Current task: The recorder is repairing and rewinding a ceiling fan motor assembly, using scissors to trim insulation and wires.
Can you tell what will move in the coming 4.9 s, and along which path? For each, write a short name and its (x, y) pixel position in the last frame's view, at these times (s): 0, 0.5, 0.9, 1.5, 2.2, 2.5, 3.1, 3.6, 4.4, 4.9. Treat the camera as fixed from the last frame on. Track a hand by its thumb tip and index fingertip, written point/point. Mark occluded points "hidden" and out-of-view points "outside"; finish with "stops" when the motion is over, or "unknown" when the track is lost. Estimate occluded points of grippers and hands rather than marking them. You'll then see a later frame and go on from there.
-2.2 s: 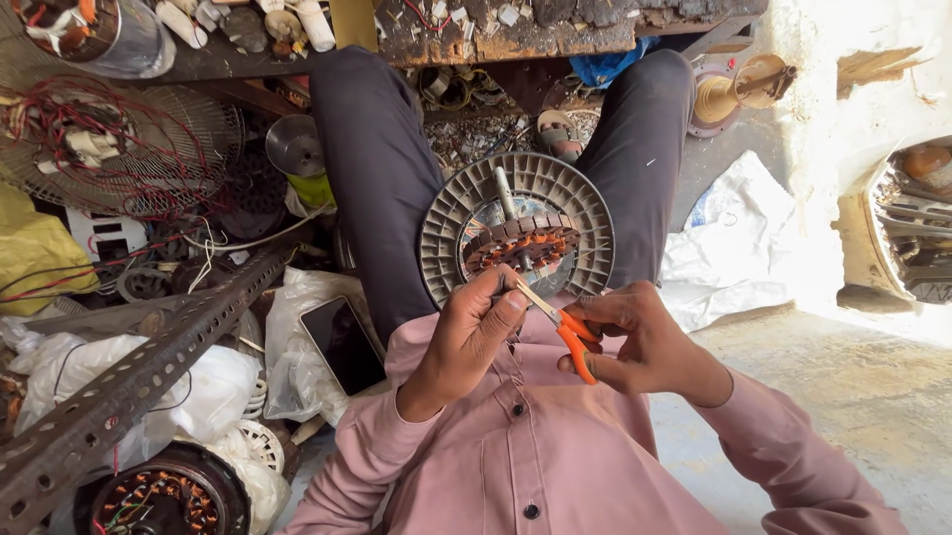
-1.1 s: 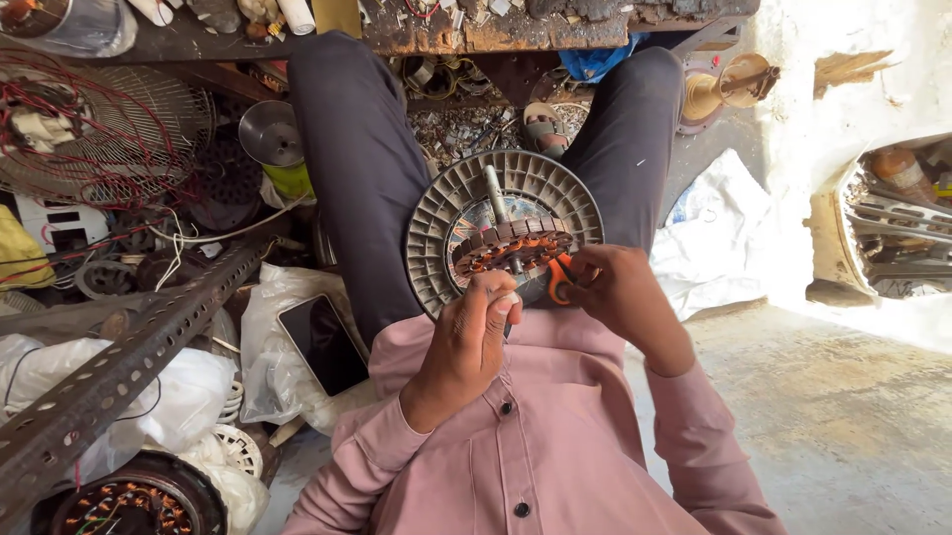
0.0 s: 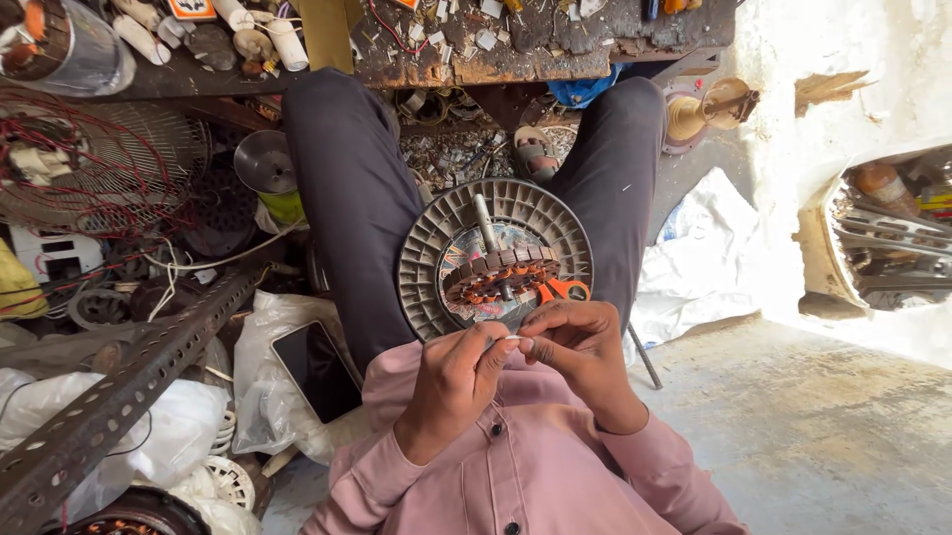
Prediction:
small white insulation piece: (513, 339) (547, 325) (537, 343) (527, 315) (514, 280) (507, 279) (501, 274) hidden hidden hidden
left hand: (514, 340)/(503, 337) (483, 340)/(490, 348) (470, 369)/(476, 382) (508, 367)/(502, 379) (485, 278)/(482, 261) (487, 276)/(480, 260) (487, 278)/(480, 259) (484, 277)/(482, 258) (484, 278)/(479, 252) (470, 285)/(474, 253)
right hand: (525, 345)/(527, 332) (548, 330)/(557, 325) (542, 351)/(545, 347) (524, 378)/(548, 392) (529, 279)/(524, 276) (519, 279)/(519, 273) (511, 280)/(507, 265) (515, 283)/(505, 262) (528, 305)/(499, 268) (512, 290)/(494, 267)

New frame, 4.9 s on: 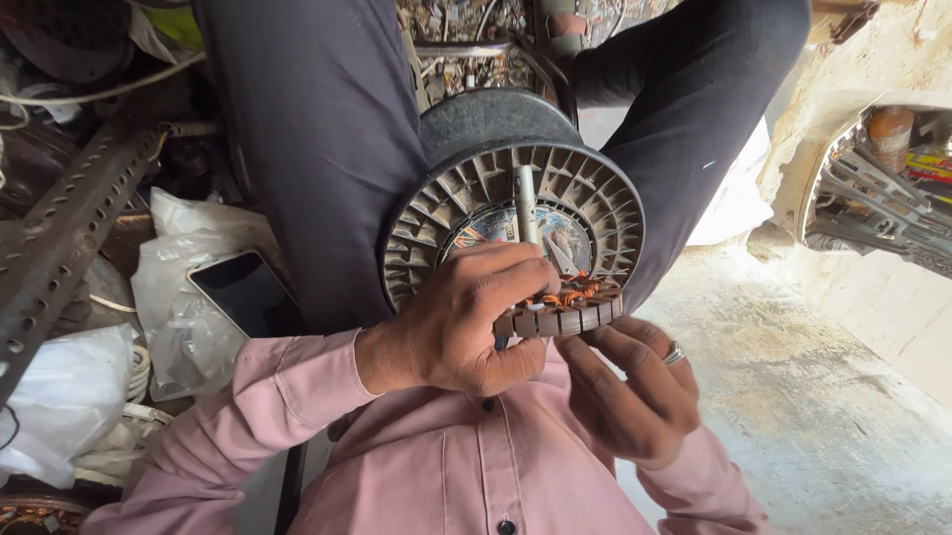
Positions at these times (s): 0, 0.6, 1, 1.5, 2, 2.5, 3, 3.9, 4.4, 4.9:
orange-handled scissors: (568, 262) (568, 262) (568, 262) (568, 262) (568, 262) (568, 262) (568, 262) (637, 318) (585, 409) (593, 411)
small white insulation piece: hidden hidden hidden hidden hidden (495, 422) (513, 416) (562, 395) stops
left hand: (533, 341)/(543, 288) (560, 316)/(539, 271) (565, 314)/(552, 266) (526, 343)/(515, 295) (378, 469)/(460, 369) (496, 430)/(486, 407) (516, 419)/(506, 416) (559, 399)/(548, 393) (565, 403)/(558, 393) (566, 406)/(559, 396)
right hand: (579, 339)/(572, 323) (577, 329)/(614, 322) (565, 327)/(597, 327) (545, 331)/(597, 347) (455, 421)/(478, 406) (519, 418)/(521, 409) (512, 421)/(528, 417) (643, 356)/(649, 315) (589, 453)/(577, 392) (604, 449)/(583, 400)

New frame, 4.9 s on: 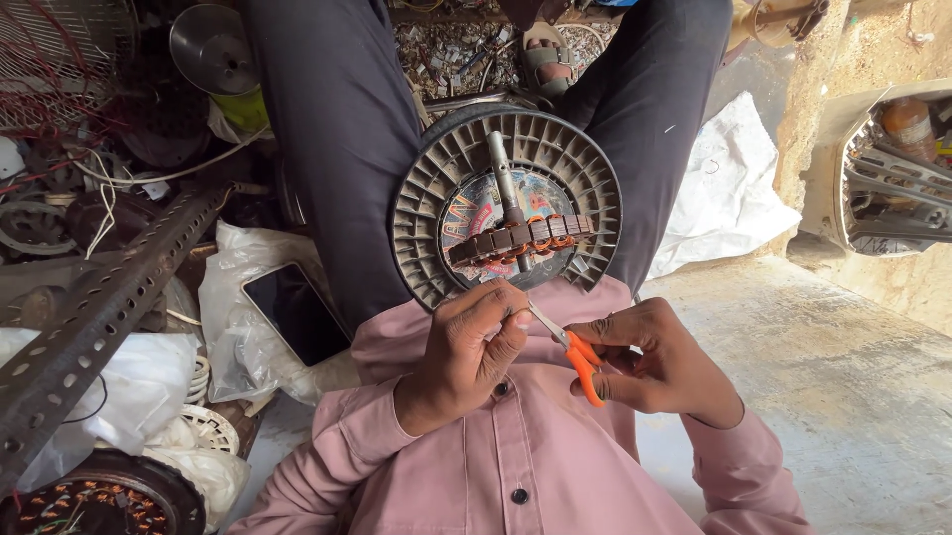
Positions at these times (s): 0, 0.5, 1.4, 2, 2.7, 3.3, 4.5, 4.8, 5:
orange-handled scissors: (576, 351) (613, 254) (580, 227) stops
copper-wound fan stator with shaft: (519, 239) (519, 239) (519, 239) (506, 246) (514, 237) (518, 242) (503, 223) (511, 225) (513, 219)
small white insulation piece: (528, 308) (504, 310) (527, 277) (542, 256) (517, 248) (511, 248) hidden hidden hidden
left hand: (527, 315)/(524, 314) (502, 308)/(497, 306) (493, 310)/(489, 290) (447, 269)/(452, 267) (484, 267)/(497, 248) (486, 269)/(501, 251) (500, 239)/(452, 135) (511, 241)/(469, 158) (517, 238)/(476, 180)
right hand: (591, 386)/(564, 340) (601, 276)/(615, 252) (505, 315)/(515, 300) (554, 247)/(563, 248) (533, 249)/(528, 245) (534, 244)/(523, 236) (527, 246)/(586, 217) (536, 242)/(598, 207) (532, 234)/(591, 212)

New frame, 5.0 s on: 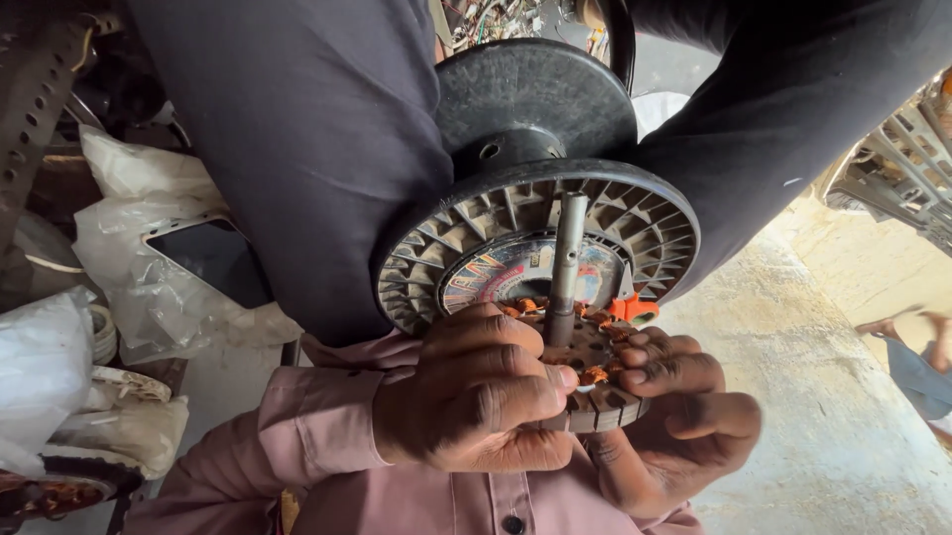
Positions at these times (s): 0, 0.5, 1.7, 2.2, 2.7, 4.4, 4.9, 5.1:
copper-wound fan stator with shaft: (568, 372) (579, 443) (488, 493) stops
left hand: (580, 452)/(554, 390) (552, 419)/(563, 384) (485, 439)/(433, 471) (472, 422)/(436, 448) (515, 441)/(511, 463) unknown
right hand: (591, 415)/(673, 415) (575, 403)/(599, 423) (620, 373)/(631, 381) (610, 337)/(629, 323) (618, 344)/(632, 331) unknown

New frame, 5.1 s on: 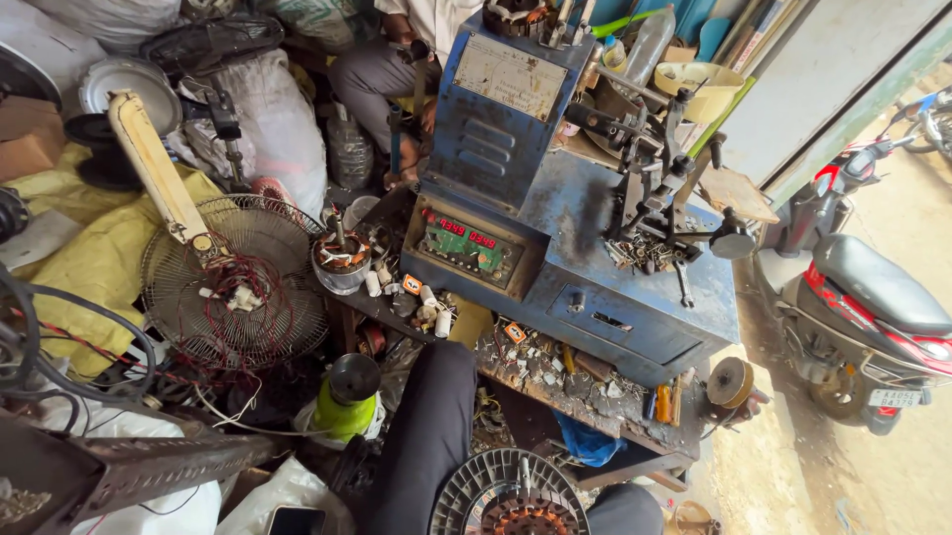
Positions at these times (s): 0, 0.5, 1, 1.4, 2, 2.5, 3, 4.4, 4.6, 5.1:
copper-wound fan stator with shaft: (525, 517) (525, 517) (525, 517) (525, 517) (525, 517) (525, 517) (525, 517) outside stops

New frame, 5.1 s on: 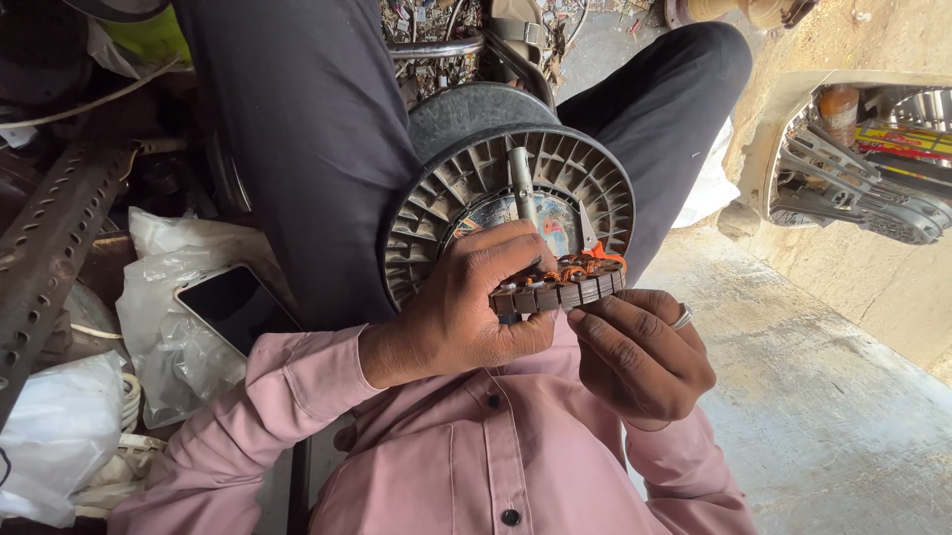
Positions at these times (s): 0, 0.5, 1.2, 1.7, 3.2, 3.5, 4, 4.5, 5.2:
orange-handled scissors: (597, 250) (597, 250) (597, 250) (597, 250) (608, 259) (635, 251) (633, 355) (605, 386) (607, 390)
small white insulation piece: hidden hidden hidden hidden hidden hidden hidden (600, 376) (581, 366)
left hand: (546, 309)/(539, 281) (552, 312)/(547, 274) (556, 312)/(539, 265) (560, 282)/(545, 254) outside outside (613, 342)/(607, 338) (603, 396)/(598, 376) (579, 381)/(575, 365)
right hand: (582, 301)/(584, 307) (589, 317)/(581, 299) (569, 300)/(610, 285) (582, 303)/(629, 277) (596, 285)/(626, 235) (632, 279)/(656, 231) (638, 388)/(639, 329) (621, 422)/(609, 373) (620, 429)/(610, 375)

